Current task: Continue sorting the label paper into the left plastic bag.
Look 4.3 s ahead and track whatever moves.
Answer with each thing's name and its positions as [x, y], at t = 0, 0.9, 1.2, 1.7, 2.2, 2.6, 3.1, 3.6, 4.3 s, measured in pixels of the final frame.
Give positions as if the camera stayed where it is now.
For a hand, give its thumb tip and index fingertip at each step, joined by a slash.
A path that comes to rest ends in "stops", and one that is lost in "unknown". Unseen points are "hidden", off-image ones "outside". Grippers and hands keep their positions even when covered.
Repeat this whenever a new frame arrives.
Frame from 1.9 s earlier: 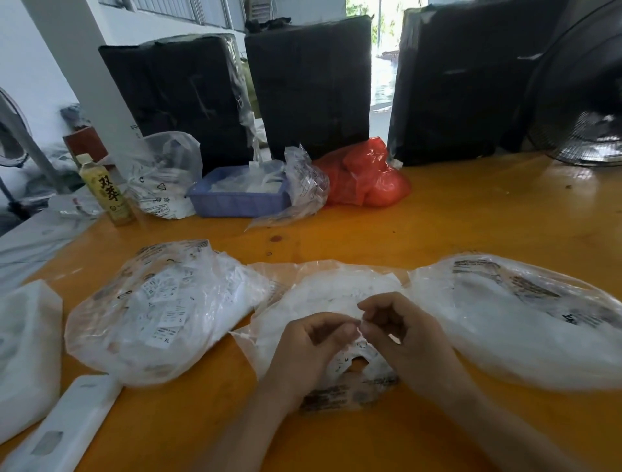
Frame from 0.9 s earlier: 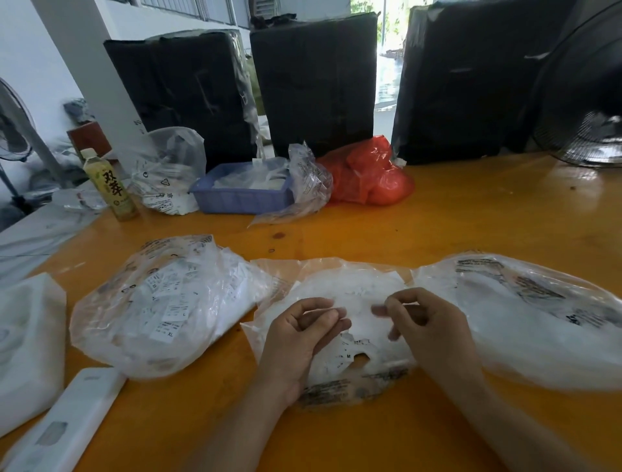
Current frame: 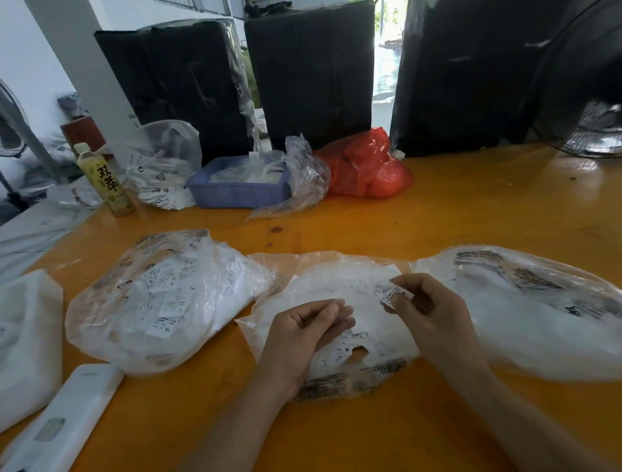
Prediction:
white printed label: [394, 295] [371, 300] [363, 309] [353, 316] [306, 283] [271, 283] [228, 284] [186, 284] [186, 284]
small clear plastic pouch: [344, 309] [348, 311] [348, 313] [349, 316] [304, 283] hidden hidden hidden hidden
small clear plastic pouch: hidden hidden hidden hidden hidden hidden hidden [413, 282] [351, 316]
left hand: [337, 303]/[344, 297] [342, 307]/[347, 299] [341, 306]/[345, 298] [345, 307]/[346, 297] [294, 288]/[301, 271] [162, 301]/[162, 288] [166, 283]/[172, 261] [339, 305]/[353, 295] [356, 316]/[348, 296]
right hand: [392, 294]/[389, 284] [377, 299]/[378, 306] [375, 306]/[378, 316] [363, 317]/[359, 310] [386, 296]/[389, 285] [482, 301]/[481, 314] [478, 291]/[472, 298] [424, 278]/[426, 274] [357, 324]/[356, 314]

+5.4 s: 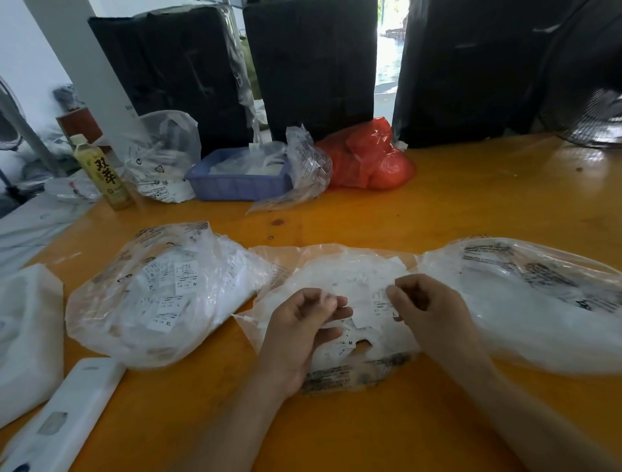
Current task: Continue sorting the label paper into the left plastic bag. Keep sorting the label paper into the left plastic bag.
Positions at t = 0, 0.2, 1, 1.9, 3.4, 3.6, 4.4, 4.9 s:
white printed label: [383, 304] [387, 295] [388, 293] [375, 303] [341, 305] [236, 256] hidden hidden
small clear plastic pouch: [333, 303] [332, 302] [343, 302] [360, 310] [337, 305] [230, 256] hidden hidden
small clear plastic pouch: hidden hidden hidden hidden hidden hidden [469, 257] [368, 302]
left hand: [333, 297]/[337, 296] [335, 301]/[336, 288] [335, 289]/[350, 294] [353, 314]/[357, 301] [340, 304]/[340, 269] [206, 259]/[216, 245] [169, 289]/[175, 257] [360, 302]/[348, 273]
right hand: [390, 287]/[390, 290] [390, 289]/[396, 286] [388, 291]/[391, 289] [380, 299]/[381, 294] [385, 296]/[384, 287] [438, 268]/[439, 264] [477, 255]/[477, 254] [378, 303]/[377, 283]

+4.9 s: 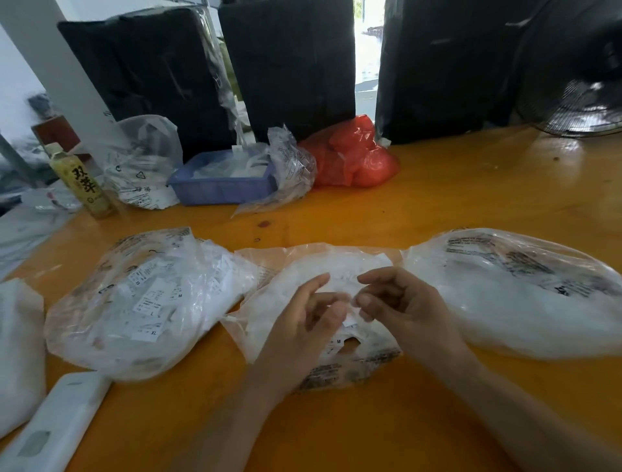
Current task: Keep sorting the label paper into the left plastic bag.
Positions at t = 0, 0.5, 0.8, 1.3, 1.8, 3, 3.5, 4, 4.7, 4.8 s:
white printed label: hidden hidden hidden hidden hidden [358, 290] [360, 286] [349, 306] [317, 297] [272, 267]
small clear plastic pouch: [353, 300] [343, 308] [338, 312] [346, 301] [319, 301] [332, 304] [339, 305] [342, 308] [316, 298] [272, 267]
left hand: [344, 301]/[332, 272] [333, 297]/[336, 302] [330, 299]/[330, 299] [338, 308]/[338, 300] [315, 300]/[309, 290] [330, 302]/[333, 294] [338, 311]/[336, 297] [334, 308]/[334, 293] [317, 301]/[321, 272] [260, 274]/[259, 253]
right hand: [363, 301]/[361, 281] [354, 305]/[353, 287] [338, 324]/[344, 313] [358, 298]/[351, 289] [349, 314]/[344, 313] [371, 292]/[371, 292] [373, 288]/[372, 290] [359, 303]/[365, 306] [364, 299]/[364, 286] [377, 286]/[377, 273]

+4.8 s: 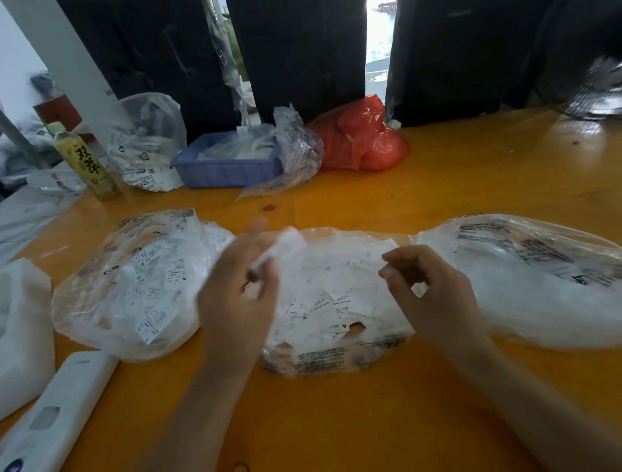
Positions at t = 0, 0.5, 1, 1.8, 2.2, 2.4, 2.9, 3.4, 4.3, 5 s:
white printed label: hidden hidden hidden hidden hidden hidden hidden [367, 282] [363, 275] [352, 298]
small clear plastic pouch: hidden hidden hidden [363, 286] [352, 288] [351, 291] [336, 289] [333, 287] [338, 286] [346, 298]
left hand: [266, 257]/[265, 235] [161, 270]/[171, 258] [166, 261]/[176, 234] [347, 281]/[363, 283] [343, 280]/[346, 277] [341, 284]/[344, 282] [332, 291]/[329, 284] [327, 287]/[329, 279] [333, 286]/[337, 280] [339, 290]/[338, 280]
right hand: [386, 271]/[386, 258] [461, 265]/[462, 256] [478, 251]/[465, 248] [362, 293]/[359, 274] [352, 302]/[354, 270] [364, 284]/[364, 283] [354, 303]/[356, 278] [380, 268]/[378, 278] [377, 276]/[382, 273] [363, 290]/[365, 285]

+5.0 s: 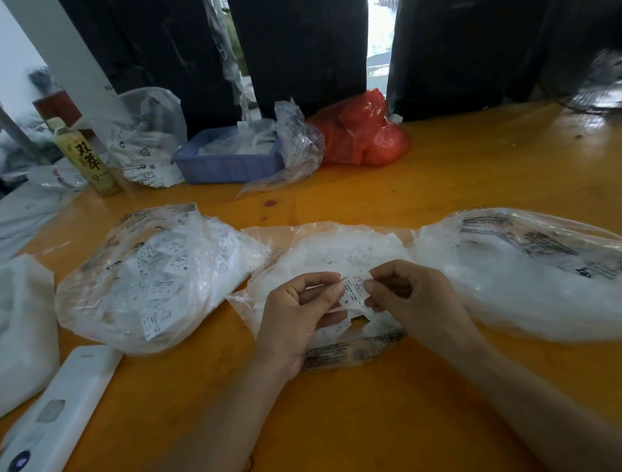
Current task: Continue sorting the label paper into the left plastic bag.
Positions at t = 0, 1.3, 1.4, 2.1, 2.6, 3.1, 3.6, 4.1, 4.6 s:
white printed label: [355, 292] [355, 286] [353, 290] [341, 278] hidden hidden hidden hidden hidden
small clear plastic pouch: [349, 292] [350, 287] [351, 290] [339, 278] hidden hidden hidden hidden hidden
small clear plastic pouch: hidden hidden hidden hidden hidden hidden [462, 226] [386, 261] [364, 276]
left hand: [342, 284]/[341, 274] [338, 283]/[334, 274] [342, 285]/[338, 275] [334, 283]/[332, 259] [151, 272]/[158, 265] [161, 260]/[168, 229] [336, 268]/[357, 268] [359, 272]/[357, 256] [355, 289]/[347, 263]
right hand: [366, 284]/[367, 279] [369, 283]/[371, 278] [365, 289]/[365, 281] [370, 280]/[374, 265] [470, 247]/[470, 250] [489, 263]/[475, 268] [470, 227]/[466, 214] [399, 260]/[400, 244] [373, 280]/[374, 256]

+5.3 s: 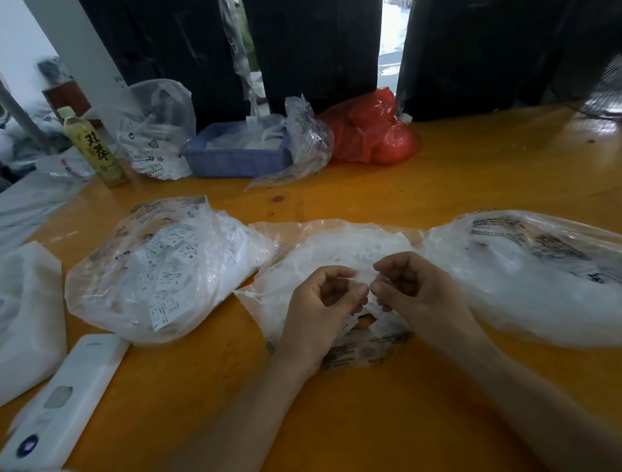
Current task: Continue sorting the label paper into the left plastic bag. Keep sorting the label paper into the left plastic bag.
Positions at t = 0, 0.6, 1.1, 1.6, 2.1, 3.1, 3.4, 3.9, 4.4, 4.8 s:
left hand: [363, 283]/[358, 273] [354, 271]/[361, 273] [342, 273]/[355, 271] [351, 279]/[354, 274] [366, 281]/[354, 266] [355, 282]/[355, 274] [358, 284]/[360, 277] [363, 288]/[365, 279] [364, 288]/[364, 279] [355, 281]/[354, 274]
right hand: [372, 286]/[376, 271] [387, 273]/[378, 268] [389, 267]/[387, 260] [384, 271]/[384, 265] [390, 267]/[390, 258] [375, 285]/[378, 277] [372, 291]/[377, 286] [377, 288]/[390, 286] [376, 287]/[387, 283] [401, 260]/[403, 253]

